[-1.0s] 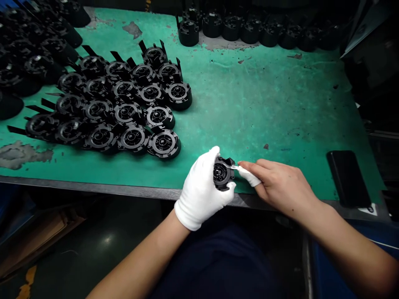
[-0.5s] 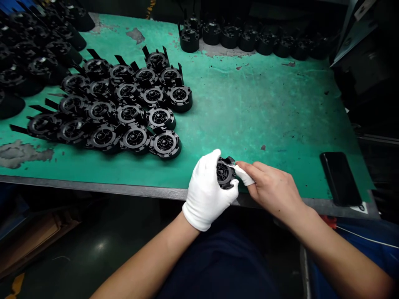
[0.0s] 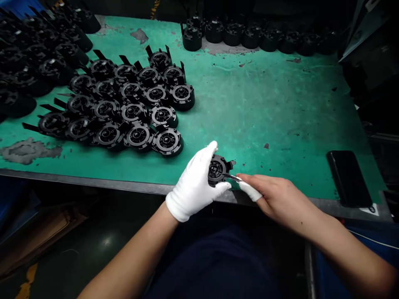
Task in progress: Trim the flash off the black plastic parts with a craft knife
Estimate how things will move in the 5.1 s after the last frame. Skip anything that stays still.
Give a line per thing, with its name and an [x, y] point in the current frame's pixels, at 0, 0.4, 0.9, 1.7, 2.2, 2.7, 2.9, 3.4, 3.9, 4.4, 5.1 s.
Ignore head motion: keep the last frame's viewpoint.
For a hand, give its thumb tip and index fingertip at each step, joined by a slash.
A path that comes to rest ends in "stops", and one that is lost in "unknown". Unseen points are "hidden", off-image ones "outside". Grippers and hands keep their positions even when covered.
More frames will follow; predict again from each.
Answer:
craft knife: [238, 179] [236, 181] [235, 180] [205, 227] [260, 212] [248, 175] [236, 180] [236, 178] [248, 169] [250, 218] [225, 206]
round black plastic part: [217, 169] [219, 168] [221, 169] [212, 168] [212, 172] [211, 165] [214, 165] [215, 164] [214, 165] [215, 209] [213, 199]
left hand: [228, 185]/[218, 143] [227, 184]/[225, 144] [226, 186]/[231, 146] [224, 181]/[204, 149] [226, 181]/[207, 154] [213, 179]/[193, 141] [229, 183]/[208, 142] [226, 177]/[212, 144] [225, 177]/[211, 144] [217, 224]/[208, 179] [217, 201]/[213, 188]
right hand: [256, 191]/[236, 176] [259, 191]/[236, 179] [259, 188]/[234, 181] [216, 236]/[205, 235] [252, 209]/[238, 227] [253, 185]/[243, 177] [248, 186]/[236, 175] [249, 183]/[238, 173] [255, 178]/[245, 170] [222, 225]/[223, 191] [230, 207]/[222, 221]

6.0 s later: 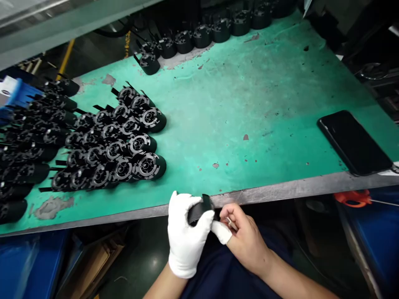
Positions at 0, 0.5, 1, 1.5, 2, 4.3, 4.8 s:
craft knife: [229, 221] [216, 216] [212, 216] [210, 214] [212, 216] hidden hidden
round black plastic part: [201, 212] [189, 233] [193, 219] [192, 218] [192, 218] [154, 139] [154, 139]
left hand: [207, 213]/[201, 204] [204, 236]/[185, 207] [202, 217]/[194, 206] [202, 216]/[195, 209] [203, 215]/[196, 210] unknown
right hand: [215, 225]/[214, 208] [214, 226]/[204, 219] [214, 224]/[202, 222] [215, 219]/[204, 219] [216, 220]/[213, 233] unknown

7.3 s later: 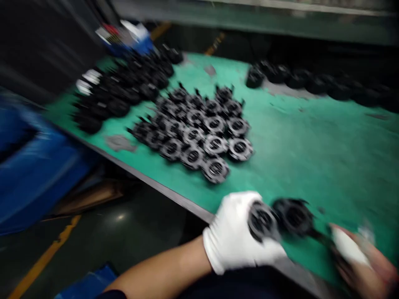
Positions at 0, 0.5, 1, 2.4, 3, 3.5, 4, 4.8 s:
craft knife: hidden hidden [341, 228] [313, 213] [327, 220] [345, 190] [294, 219] [290, 216]
round black plastic part: [293, 218] [293, 218] [293, 218] [286, 197] [284, 205] [276, 199] [279, 210] [277, 207]

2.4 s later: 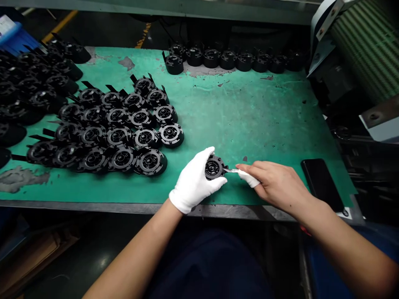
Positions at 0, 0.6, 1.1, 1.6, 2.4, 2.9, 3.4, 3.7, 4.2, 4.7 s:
craft knife: [237, 171] [244, 172] [254, 145] [227, 182] [225, 181] [226, 181] [225, 185] [219, 185] [220, 185] [225, 186]
round black plastic part: [214, 168] [205, 175] [206, 172] [208, 181] [209, 179] [210, 180] [204, 185] [208, 182] stops
left hand: [226, 179]/[214, 148] [209, 182]/[197, 144] [217, 186]/[206, 156] [224, 199]/[208, 157] [224, 189]/[213, 159] [226, 193]/[211, 162] [217, 212]/[207, 152] [228, 198]/[207, 161] [228, 198]/[206, 161] [225, 201]/[206, 161]
right hand: [250, 177]/[235, 168] [255, 181]/[241, 171] [266, 155]/[256, 148] [246, 190]/[228, 179] [244, 190]/[227, 179] [247, 198]/[231, 180] [237, 191]/[227, 184] [231, 189]/[221, 184] [237, 191]/[225, 184] [237, 197]/[223, 189]

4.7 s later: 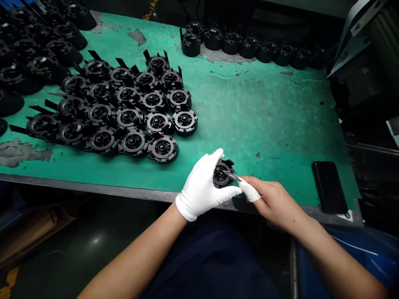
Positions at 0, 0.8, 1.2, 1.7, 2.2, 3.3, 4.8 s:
craft knife: [238, 179] [235, 181] [238, 178] [243, 170] [240, 170] [240, 189] [238, 191]
left hand: [240, 192]/[223, 151] [241, 191]/[225, 151] [242, 193]/[226, 153] [242, 194]/[226, 153] [243, 193]/[226, 154] [242, 190]/[226, 154] [243, 200]/[220, 162]
right hand: [250, 190]/[236, 181] [249, 194]/[235, 188] [258, 191]/[247, 189] [259, 178]/[243, 169] [255, 176]/[239, 164] [255, 201]/[236, 186] [253, 205]/[237, 188]

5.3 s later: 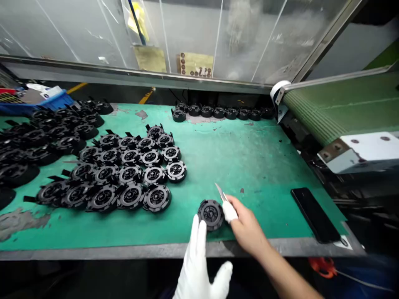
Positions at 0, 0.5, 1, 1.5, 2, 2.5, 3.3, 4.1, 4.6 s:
craft knife: [223, 197] [231, 216] [231, 232] [227, 216] [228, 209] [238, 230] [233, 218] [235, 231] [232, 226]
left hand: [220, 263]/[204, 225] [226, 228]/[209, 195] [230, 228]/[211, 199] [232, 227]/[215, 204] [230, 227]/[212, 204] [234, 231]/[214, 207] [222, 232]/[216, 195] [233, 233]/[214, 201] [234, 233]/[215, 202]
right hand: [228, 212]/[218, 200] [250, 229]/[231, 214] [246, 245]/[228, 230] [240, 225]/[231, 212] [240, 218]/[232, 207] [248, 237]/[237, 227] [245, 221]/[235, 216] [250, 244]/[237, 242] [247, 238]/[235, 236]

